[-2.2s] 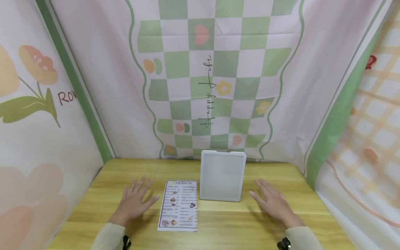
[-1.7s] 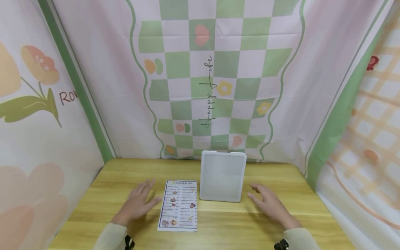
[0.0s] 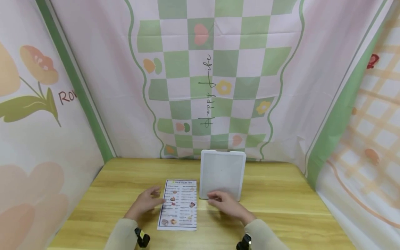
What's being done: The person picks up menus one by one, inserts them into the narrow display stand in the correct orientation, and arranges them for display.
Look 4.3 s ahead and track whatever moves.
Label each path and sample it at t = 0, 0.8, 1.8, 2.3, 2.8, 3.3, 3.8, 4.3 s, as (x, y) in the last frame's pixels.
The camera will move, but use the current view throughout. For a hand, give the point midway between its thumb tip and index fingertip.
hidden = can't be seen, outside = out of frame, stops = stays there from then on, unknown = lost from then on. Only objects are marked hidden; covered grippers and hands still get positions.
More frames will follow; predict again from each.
printed dim sum menu card: (179, 204) (179, 204) (178, 202) (178, 199) (177, 195) (178, 187) (183, 182) (194, 172)
left hand: (171, 194) (169, 197) (171, 198) (171, 195) (171, 191) (171, 183) (174, 175) (185, 167)
right hand: (216, 199) (206, 200) (204, 201) (202, 197) (202, 192) (203, 185) (208, 179) (220, 170)

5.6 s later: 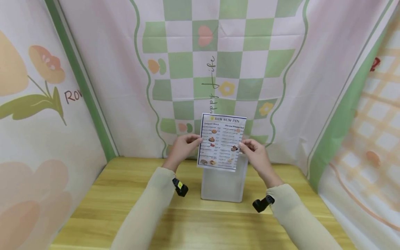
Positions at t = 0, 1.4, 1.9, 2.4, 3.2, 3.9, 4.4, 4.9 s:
printed dim sum menu card: (221, 143) (235, 124) (235, 124) (233, 125) (229, 129) (228, 133) (228, 138) (228, 143)
left hand: (211, 138) (224, 123) (224, 124) (222, 126) (218, 128) (218, 130) (218, 135) (218, 139)
right hand: (247, 143) (263, 122) (263, 122) (260, 124) (255, 128) (255, 133) (255, 137) (254, 142)

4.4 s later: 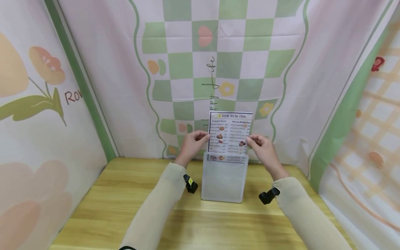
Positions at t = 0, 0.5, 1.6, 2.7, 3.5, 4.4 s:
printed dim sum menu card: (228, 138) (228, 143) (227, 151) (227, 153) (227, 154) (227, 157)
left hand: (218, 135) (219, 139) (218, 147) (218, 141) (218, 141) (217, 144)
right hand: (255, 138) (254, 142) (254, 150) (253, 152) (255, 143) (255, 147)

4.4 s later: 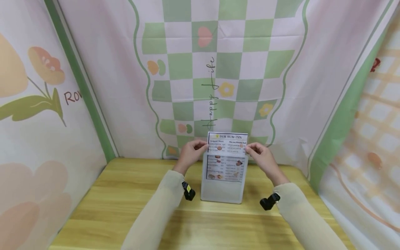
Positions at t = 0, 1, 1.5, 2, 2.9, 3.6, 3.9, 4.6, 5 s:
printed dim sum menu card: (226, 158) (226, 163) (226, 163) (226, 163) (226, 165) (225, 170) stops

